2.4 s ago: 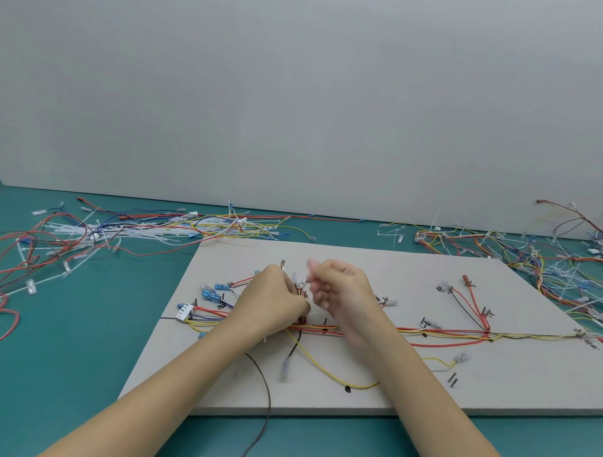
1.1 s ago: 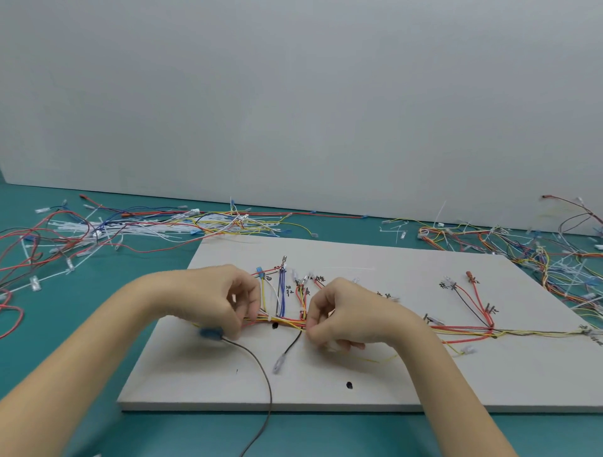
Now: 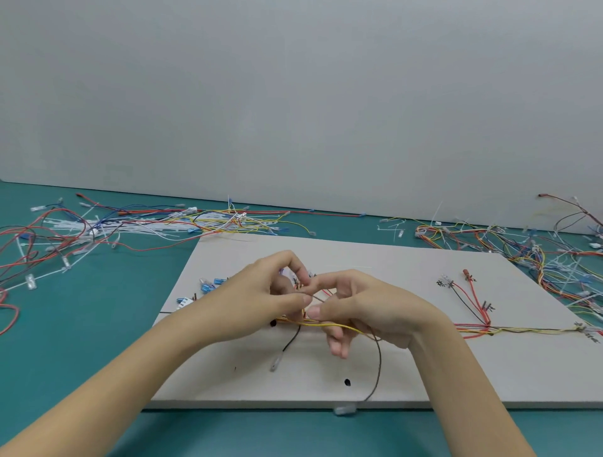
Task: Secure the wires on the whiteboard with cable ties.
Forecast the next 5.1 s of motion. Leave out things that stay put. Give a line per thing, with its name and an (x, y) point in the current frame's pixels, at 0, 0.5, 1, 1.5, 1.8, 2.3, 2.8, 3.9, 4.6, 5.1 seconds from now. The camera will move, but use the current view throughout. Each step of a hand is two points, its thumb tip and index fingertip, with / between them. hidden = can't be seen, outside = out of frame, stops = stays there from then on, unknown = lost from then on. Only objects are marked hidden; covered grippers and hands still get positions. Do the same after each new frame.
white wiring board: (374, 326) (374, 326) (374, 326) (374, 326) (374, 326) (374, 326) (342, 308) (332, 296) stops
yellow and brown wire pair: (309, 316) (309, 303) (309, 301) (308, 306) (306, 306) (307, 307) (283, 289) (288, 295) (291, 318) (292, 317)
left hand: (310, 299)/(307, 287) (284, 291)/(277, 314) (273, 291)/(246, 318) (249, 293)/(262, 300) (268, 298)/(264, 304) (285, 302)/(270, 309) (251, 283)/(238, 289) (244, 299)/(230, 293) (248, 317)/(234, 314) (241, 311)/(242, 307)
right hand: (305, 313)/(295, 307) (344, 304)/(336, 321) (369, 303)/(361, 317) (349, 312)/(365, 316) (357, 308)/(360, 311) (362, 309)/(359, 315) (335, 302)/(326, 297) (365, 306)/(352, 311) (384, 334)/(387, 334) (392, 339)/(395, 336)

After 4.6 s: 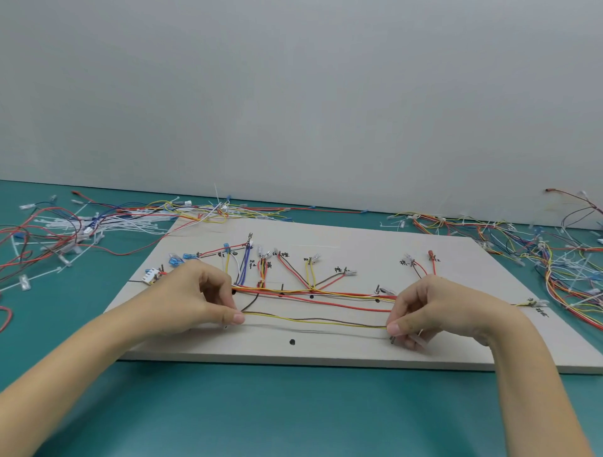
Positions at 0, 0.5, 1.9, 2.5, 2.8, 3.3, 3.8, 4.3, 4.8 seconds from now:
yellow and brown wire pair: (292, 318) (292, 318) (290, 328) (271, 325) (274, 325) (292, 334) (292, 334) (292, 330) (293, 319)
white cable tie: (318, 246) (318, 246) (318, 246) (318, 246) (318, 246) (318, 246) (318, 248) (298, 248) (320, 273)
left hand: (247, 318)/(233, 315) (240, 312)/(241, 308) (227, 320)/(235, 320) (231, 315)/(239, 315) (281, 332)/(277, 329) (271, 329)/(269, 336) (272, 329)/(269, 336) (272, 320)/(272, 328) (271, 313)/(276, 319)
right hand: (388, 335)/(391, 336) (397, 340)/(399, 337) (390, 321)/(375, 315) (274, 324)/(272, 328) (272, 324)/(269, 326) (341, 241)/(334, 244) (342, 246)/(335, 249) (306, 245)/(303, 245) (330, 270)/(324, 267)

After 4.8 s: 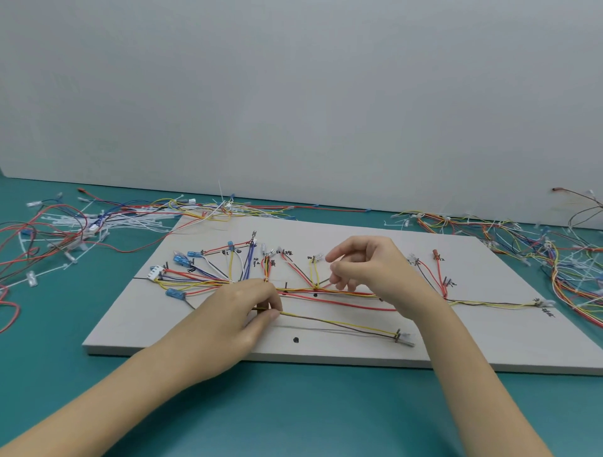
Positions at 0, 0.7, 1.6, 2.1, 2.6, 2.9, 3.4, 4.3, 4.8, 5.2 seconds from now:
yellow and brown wire pair: (297, 317) (297, 312) (299, 326) (300, 321) (297, 334) stops
white cable tie: (327, 269) (339, 307) (302, 307) (306, 316) (296, 330) (295, 332) (297, 317) (299, 315) (301, 313) (296, 322)
left hand: (275, 311)/(280, 317) (277, 305)/(286, 312) (294, 322)/(295, 323) (293, 316)/(302, 314) (288, 332)/(295, 332) (292, 367)/(276, 354) (301, 326)/(295, 337) (302, 325)/(298, 328) (308, 315)/(305, 331) (302, 311)/(304, 330)
right hand: (334, 269)/(328, 265) (362, 308)/(348, 305) (309, 289)/(297, 289) (315, 282)/(307, 276) (303, 294)/(293, 292) (301, 296)/(293, 291) (297, 298)/(294, 296) stops

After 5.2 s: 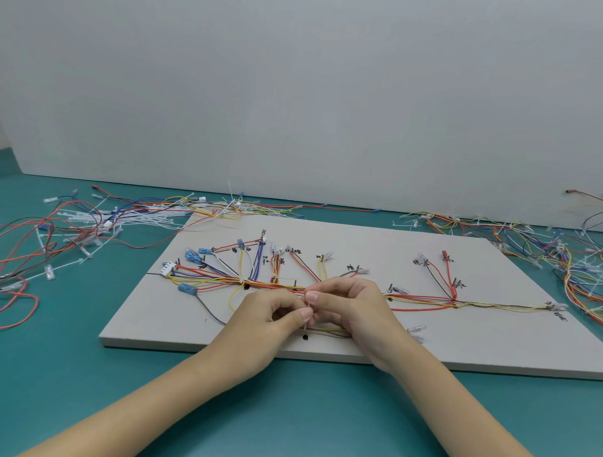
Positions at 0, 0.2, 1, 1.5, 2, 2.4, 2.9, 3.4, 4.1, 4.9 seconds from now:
left hand: (311, 309)/(313, 328) (311, 309)/(315, 326) (309, 309)/(313, 328) (309, 309)/(313, 328) (310, 309)/(312, 328) (310, 308)/(314, 328) (311, 310)/(311, 328) (312, 313)/(315, 326) (317, 310)/(306, 305) (314, 318)/(311, 320)
right hand: (306, 297)/(303, 295) (307, 298)/(302, 297) (306, 301)/(303, 299) (306, 301)/(303, 299) (307, 299)/(305, 299) (306, 300)/(303, 298) (307, 300)/(302, 300) (307, 308)/(301, 293) (308, 303)/(303, 294) (312, 298)/(307, 283)

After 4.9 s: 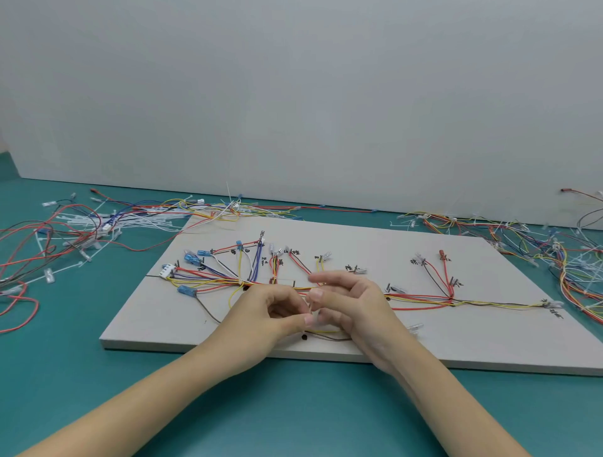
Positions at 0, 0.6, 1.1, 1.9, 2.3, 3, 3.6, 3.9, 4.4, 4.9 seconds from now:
white cable tie: hidden hidden hidden hidden (165, 226) (157, 185) (308, 267) (308, 270) (314, 278) (310, 268)
left hand: (313, 318)/(310, 320) (316, 333)/(309, 332) (313, 335)/(307, 334) (170, 220)/(167, 234) (150, 236)/(158, 231) (150, 185)/(146, 187) (298, 257)/(301, 258) (301, 264)/(302, 264) (306, 280)/(307, 281) (307, 273)/(314, 279)
right hand: (311, 298)/(306, 283) (321, 285)/(322, 296) (323, 281)/(326, 291) (337, 271)/(323, 272) (336, 274)/(324, 274) (336, 273)/(324, 274) (331, 259)/(322, 264) (324, 265)/(319, 268) (323, 271)/(318, 270) (313, 260)/(308, 261)

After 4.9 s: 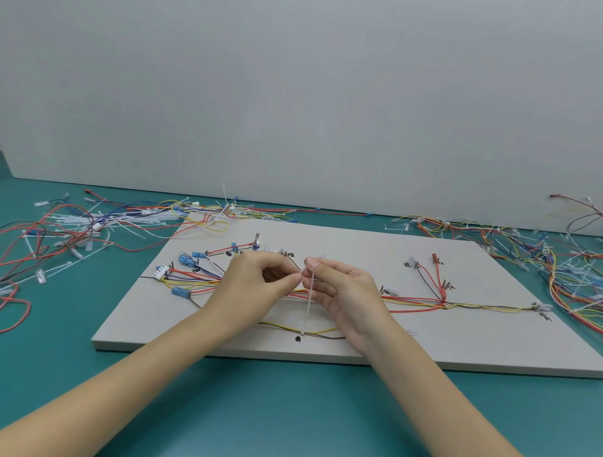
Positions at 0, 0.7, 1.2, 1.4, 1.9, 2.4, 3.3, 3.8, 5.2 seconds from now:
white cable tie: (304, 269) (304, 254) (287, 267) (284, 271) (285, 285) (285, 289) (289, 276) (295, 277) (288, 272)
left hand: (301, 275)/(308, 281) (282, 289)/(285, 285) (282, 282)/(278, 281) (282, 282)/(279, 280) (289, 300)/(288, 294) (293, 320)/(288, 296) (295, 259)/(290, 274) (296, 284)/(294, 274) (292, 274)/(284, 270)
right hand: (307, 262)/(302, 263) (313, 235)/(309, 236) (295, 251)/(294, 250) (290, 258)/(289, 257) (288, 273)/(286, 266) (288, 273)/(286, 266) (293, 266)/(288, 267) (293, 260)/(290, 263) (291, 262)/(288, 269)

